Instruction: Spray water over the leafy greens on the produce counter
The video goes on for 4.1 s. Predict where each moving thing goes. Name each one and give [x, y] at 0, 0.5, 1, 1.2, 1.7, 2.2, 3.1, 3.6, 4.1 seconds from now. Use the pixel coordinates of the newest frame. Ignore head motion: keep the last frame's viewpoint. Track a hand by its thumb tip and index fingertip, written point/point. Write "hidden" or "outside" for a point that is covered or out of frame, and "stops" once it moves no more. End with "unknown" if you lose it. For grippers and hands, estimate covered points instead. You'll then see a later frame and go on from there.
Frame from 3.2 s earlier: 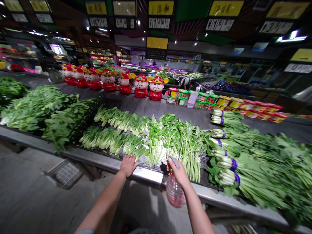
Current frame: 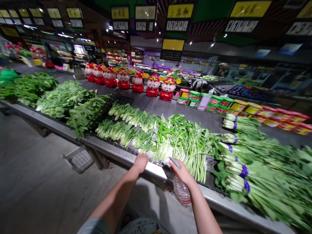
pink translucent spray bottle: [181, 186] [187, 190] [186, 184] [184, 172] [180, 164] [181, 164] [184, 163] [197, 168] [203, 166]
left hand: [150, 161]/[149, 157] [159, 165]/[158, 162] unknown
right hand: [170, 160]/[170, 167] [177, 162]/[174, 166] [181, 159]/[177, 161] [183, 153]/[178, 151] [179, 149]/[178, 145] [179, 148]/[178, 147] [185, 150]/[184, 144] [194, 150]/[193, 149] [202, 150]/[200, 144]

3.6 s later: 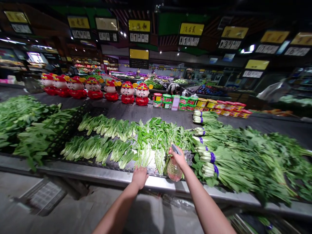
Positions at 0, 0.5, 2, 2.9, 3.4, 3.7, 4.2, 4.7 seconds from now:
pink translucent spray bottle: [175, 166] [179, 163] [196, 169] [201, 176] [202, 176] [204, 178] [206, 177] [211, 186]
left hand: [148, 174]/[147, 170] [148, 174]/[148, 170] [159, 172]/[156, 171] stops
right hand: [170, 150]/[169, 149] [176, 148]/[174, 143] [190, 151]/[189, 150] [199, 156]/[197, 155] [200, 157]/[199, 155] [201, 158]/[200, 159] [201, 158]/[199, 156] [200, 165]/[198, 164]

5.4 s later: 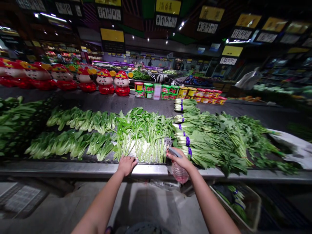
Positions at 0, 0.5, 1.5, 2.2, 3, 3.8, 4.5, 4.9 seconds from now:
pink translucent spray bottle: [179, 168] [182, 170] [189, 176] [185, 170] [169, 156] [158, 153] stops
right hand: [168, 154]/[167, 153] [170, 156]/[169, 155] [177, 159]/[175, 155] [176, 155]/[174, 150] [163, 141]/[163, 140] [153, 137]/[152, 138] [149, 141]/[148, 140] [149, 143]/[148, 142]

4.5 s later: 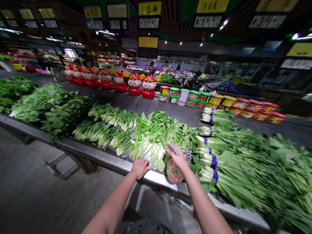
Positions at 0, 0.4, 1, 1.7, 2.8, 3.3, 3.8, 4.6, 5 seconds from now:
pink translucent spray bottle: [174, 167] [176, 168] [176, 175] [177, 180] [188, 183] [186, 182] [187, 188] [188, 200] [191, 204]
right hand: [167, 149]/[166, 149] [167, 152]/[165, 150] [164, 157]/[163, 154] [163, 162]/[163, 161] [182, 160]/[181, 159] [176, 160]/[176, 158] [179, 168]/[174, 161] [176, 175]/[174, 173] [181, 177]/[182, 180]

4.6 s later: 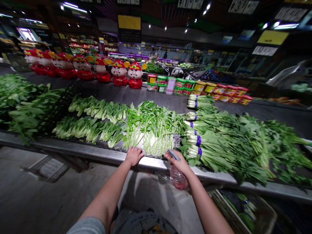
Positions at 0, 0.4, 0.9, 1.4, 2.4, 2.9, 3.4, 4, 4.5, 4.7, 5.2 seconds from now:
pink translucent spray bottle: [178, 174] [181, 177] [184, 172] [186, 176] [181, 158] [168, 150] [158, 146] [146, 146] [138, 150] [138, 152] [142, 153]
left hand: [144, 153]/[142, 151] [144, 153]/[142, 151] [143, 153]/[142, 151] [144, 153]/[142, 151] [143, 153]/[142, 151] [132, 148]/[130, 145] [118, 147]/[116, 143] stops
right hand: [167, 156]/[166, 154] [172, 157]/[172, 159] [179, 153]/[178, 151] [179, 155]/[177, 156] [178, 139]/[177, 137] [168, 129]/[165, 133] [156, 125]/[154, 130] [144, 126]/[144, 130] [135, 129]/[134, 132] [134, 131]/[134, 133] [136, 136]/[135, 139]

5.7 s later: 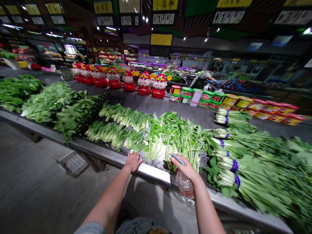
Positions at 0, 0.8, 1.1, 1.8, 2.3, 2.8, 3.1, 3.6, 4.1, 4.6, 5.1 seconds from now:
pink translucent spray bottle: [184, 180] [185, 173] [175, 162] [162, 156] [157, 157] [149, 155] [145, 159] [133, 152] [130, 152] [144, 154] [147, 155]
right hand: [172, 158]/[169, 156] [177, 153]/[174, 153] [170, 142]/[168, 146] [157, 137]/[156, 139] [153, 137]/[152, 141] [146, 136]/[145, 139] [143, 139]/[143, 140] [131, 133]/[131, 137] [128, 134]/[128, 136] [140, 139]/[140, 138] [144, 140]/[143, 141]

